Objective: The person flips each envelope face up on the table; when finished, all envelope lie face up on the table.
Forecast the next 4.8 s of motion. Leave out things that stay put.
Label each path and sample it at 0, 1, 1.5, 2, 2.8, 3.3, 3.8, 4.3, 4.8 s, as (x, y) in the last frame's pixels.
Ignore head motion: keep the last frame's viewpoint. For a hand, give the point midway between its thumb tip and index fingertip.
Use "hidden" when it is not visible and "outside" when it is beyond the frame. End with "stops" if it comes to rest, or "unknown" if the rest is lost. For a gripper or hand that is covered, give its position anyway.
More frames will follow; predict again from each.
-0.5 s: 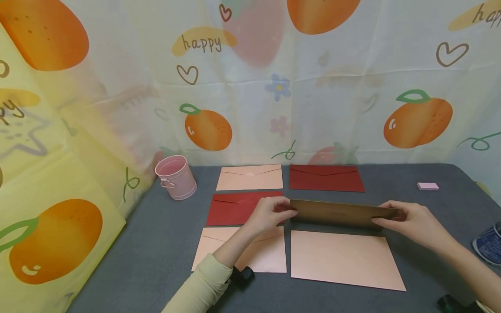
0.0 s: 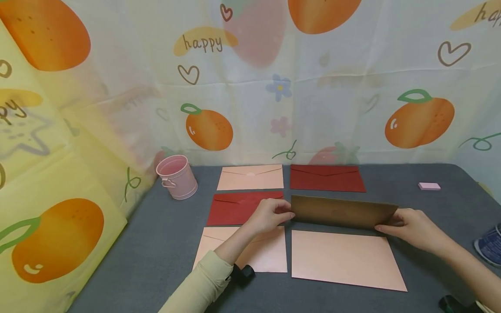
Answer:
gold envelope: (341, 213) (333, 205) stops
left hand: (289, 213) (286, 204) (288, 212) (289, 214) (291, 216) (290, 212) (299, 235) (298, 257) (296, 256)
right hand: (370, 225) (368, 210) (367, 214) (366, 214) (365, 216) (368, 216) (365, 229) (361, 258) (365, 262)

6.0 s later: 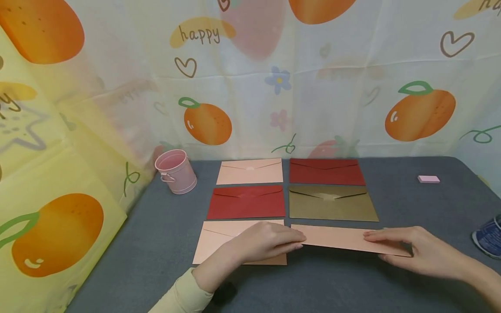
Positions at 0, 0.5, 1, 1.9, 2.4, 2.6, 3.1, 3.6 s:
left hand: (296, 245) (295, 227) (291, 222) (288, 217) (288, 225) (289, 227) stops
right hand: (367, 247) (370, 232) (375, 230) (368, 219) (365, 225) (364, 228) (364, 231) (364, 232)

